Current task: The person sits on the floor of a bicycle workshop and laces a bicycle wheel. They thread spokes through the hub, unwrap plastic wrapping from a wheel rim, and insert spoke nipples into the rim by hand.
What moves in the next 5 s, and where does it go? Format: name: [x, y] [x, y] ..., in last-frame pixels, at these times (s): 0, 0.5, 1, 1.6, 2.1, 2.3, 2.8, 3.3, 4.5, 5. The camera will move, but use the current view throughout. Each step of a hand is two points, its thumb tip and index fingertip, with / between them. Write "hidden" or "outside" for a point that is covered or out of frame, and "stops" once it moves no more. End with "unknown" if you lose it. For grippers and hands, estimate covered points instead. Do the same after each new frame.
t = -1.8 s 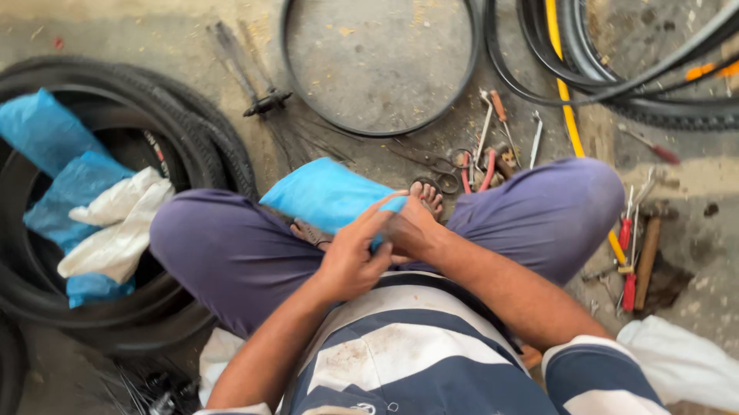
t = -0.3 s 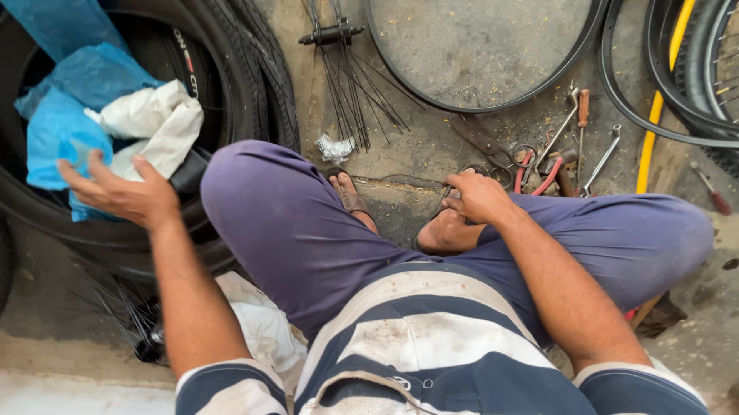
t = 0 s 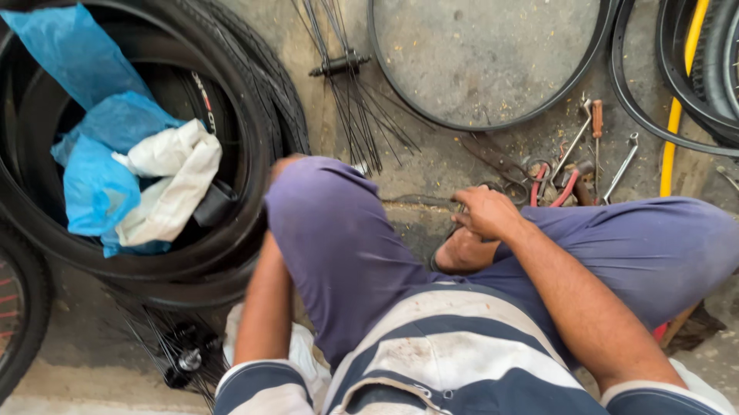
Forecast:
black wheel rim: [491, 29] [491, 29] [491, 29] [491, 29] [491, 29] [491, 5] outside [555, 30] [546, 16] [552, 19]
left hand: [309, 183]/[292, 164] [347, 168]/[330, 152] [321, 39]/[291, 9] [337, 169]/[331, 168] [371, 162]/[350, 143] [402, 165]/[387, 141] [454, 150]/[443, 133] [525, 145]/[519, 157] [583, 98]/[570, 60] [580, 97]/[565, 62]
right hand: [452, 219]/[452, 199] [424, 227]/[419, 205] [429, 223]/[427, 199] [422, 226]/[421, 202] [433, 153]/[445, 138] [444, 129]/[454, 111] [503, 65]/[495, 78] [554, 108]/[535, 88] [452, 182]/[458, 162] [448, 190]/[458, 157]

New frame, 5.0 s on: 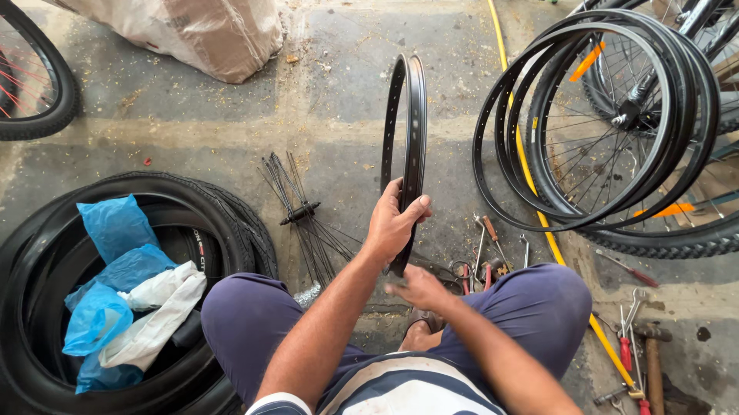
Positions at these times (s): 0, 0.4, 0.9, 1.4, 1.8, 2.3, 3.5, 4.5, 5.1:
black wheel rim: [404, 165] [400, 158] [415, 136] [430, 132] [430, 129] [436, 116] [366, 193] stops
black hub with spokes: [300, 213] [300, 213] [300, 213] [303, 219] [307, 224] [363, 189] [361, 184] stops
small clear plastic packet: hidden hidden hidden hidden hidden hidden [316, 287] [384, 232] [374, 233]
left hand: [426, 196]/[418, 183] [425, 199]/[416, 186] [359, 198]/[346, 197] [309, 203]/[267, 204] [305, 207]/[294, 201] [376, 174]/[349, 167] [315, 291]/[308, 285] [374, 230]/[379, 224] [367, 227]/[368, 223]
right hand: [382, 284]/[387, 259] [393, 276]/[397, 263] [433, 215]/[440, 212] [465, 215]/[476, 224] [474, 210]/[490, 206] [452, 194]/[471, 188] [368, 276]/[365, 263] [391, 231]/[391, 226] [381, 230]/[382, 227]

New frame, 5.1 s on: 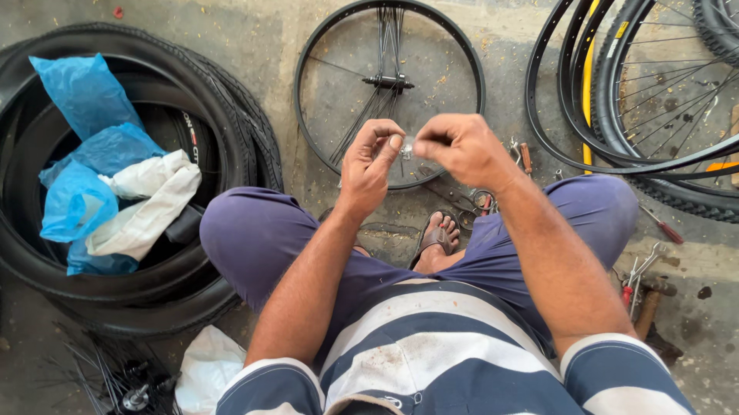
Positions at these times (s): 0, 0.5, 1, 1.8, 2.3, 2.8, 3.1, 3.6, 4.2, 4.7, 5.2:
small clear plastic packet: [406, 149] [405, 142] [418, 155] [412, 173] [418, 177] [436, 178] [427, 168] [414, 170] [416, 168] [415, 153] [418, 160]
left hand: [398, 140]/[400, 136] [409, 152]/[411, 134] [416, 152]/[418, 145] [412, 153]/[419, 158] [429, 184]/[426, 176] [430, 175]/[426, 172] [427, 171]/[421, 165] [411, 150]/[407, 145] [421, 179]/[419, 172] [406, 149]/[405, 148] [415, 154]/[414, 152]
right hand: [416, 147]/[417, 143] [419, 142]/[415, 136] [419, 154]/[428, 141] [426, 167]/[435, 167] [430, 195]/[446, 171] [434, 191]/[455, 185] [423, 184]/[438, 176] [418, 155]/[430, 161] [424, 167]/[432, 170] [428, 138]/[419, 155] [432, 145]/[426, 160]

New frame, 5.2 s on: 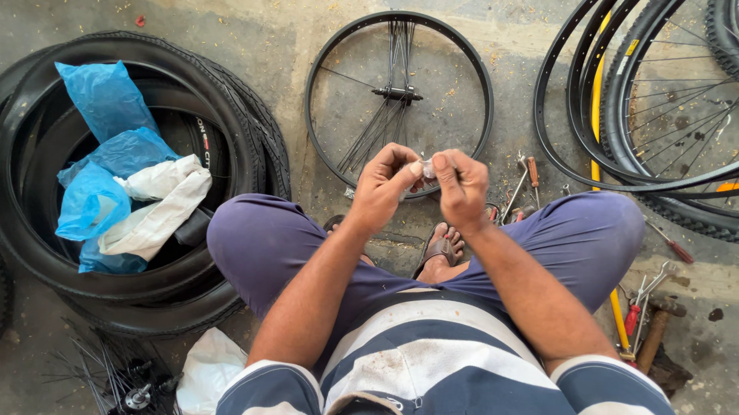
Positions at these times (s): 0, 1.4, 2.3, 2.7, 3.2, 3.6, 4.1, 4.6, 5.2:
small clear plastic packet: [424, 172] [430, 196] [413, 179] [415, 181] [442, 186] [438, 178] [435, 186] [419, 157] [407, 170]
handful of silver spoke nipples: hidden hidden hidden hidden hidden hidden hidden [482, 149] [506, 165]
left hand: [420, 166]/[420, 164] [441, 195]/[435, 195] [424, 191]/[415, 165] [429, 203]/[414, 162] [439, 209]/[452, 174] [439, 190]/[449, 166] [437, 189]/[450, 165] [414, 162]/[411, 136] [403, 172]/[399, 153]
right hand: [437, 158]/[432, 172] [508, 103]/[509, 107] [417, 176]/[417, 162] [427, 172]/[422, 172] [438, 174]/[426, 174] [437, 170]/[426, 170] [430, 171]/[424, 176] [469, 139]/[461, 146] [508, 164]/[503, 165]

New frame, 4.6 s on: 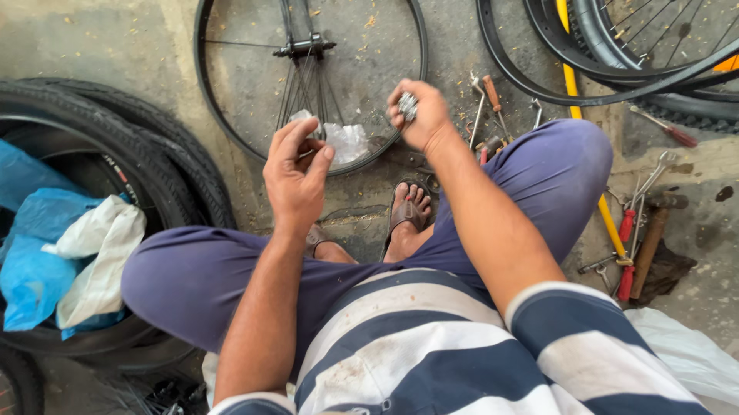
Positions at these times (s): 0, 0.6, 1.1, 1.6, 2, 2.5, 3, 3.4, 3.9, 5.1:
small clear plastic packet: [335, 139] [332, 156] [338, 158] [325, 135] [279, 141] [297, 135] stops
small clear plastic packet: hidden hidden hidden hidden hidden [304, 184] [327, 165] [307, 140] [332, 155] [366, 175]
handful of silver spoke nipples: [408, 106] [454, 99] [442, 101] stops
left hand: [328, 150]/[314, 121] [324, 161]/[314, 139] [324, 158]/[320, 147] [299, 142]/[295, 131] [242, 146]/[263, 146] [197, 168]/[205, 159] [260, 150]/[263, 136] [314, 157]/[308, 135] [314, 159]/[316, 148] [343, 176]/[340, 172]
right hand: [404, 80]/[397, 93] [466, 86]/[461, 89] [486, 77]/[459, 85] [345, 137]/[329, 118] [269, 163]/[267, 138] [314, 199]/[291, 188] [317, 177]/[317, 162] [314, 150]/[302, 141] [334, 158]/[331, 150] [363, 173]/[371, 163]

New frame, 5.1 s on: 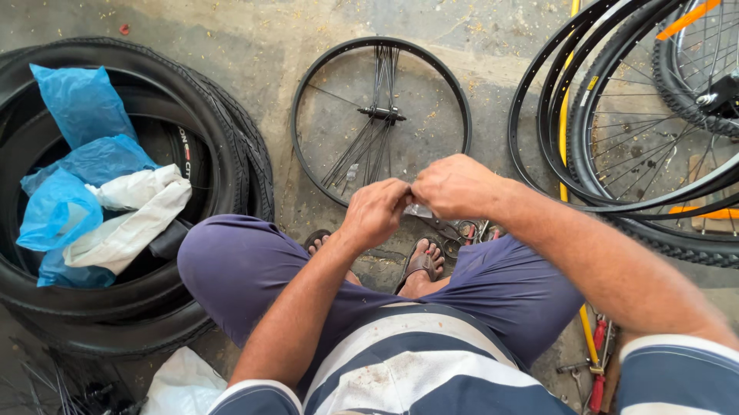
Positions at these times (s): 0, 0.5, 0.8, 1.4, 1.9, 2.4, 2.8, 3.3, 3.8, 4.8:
small clear plastic packet: [418, 209] [399, 199] [409, 193] [409, 197] [396, 185] [383, 172] [401, 192] [390, 189] [381, 187] [358, 189]
left hand: [407, 199]/[405, 196] [398, 183]/[404, 187] [400, 180]/[407, 172] [407, 183]/[412, 181] [386, 168]/[394, 164] [382, 165]/[381, 156] [397, 182]/[395, 171] [395, 183]/[385, 183] [388, 176]/[372, 185] [338, 138]/[336, 152]
right hand: [423, 202]/[429, 198] [407, 211]/[409, 202] [415, 177]/[418, 173] [411, 175]/[408, 171] [407, 153]/[406, 151] [395, 160]/[382, 157] [405, 169]/[386, 178] [389, 191]/[386, 196] [382, 192]/[384, 191] [370, 199]/[369, 197]

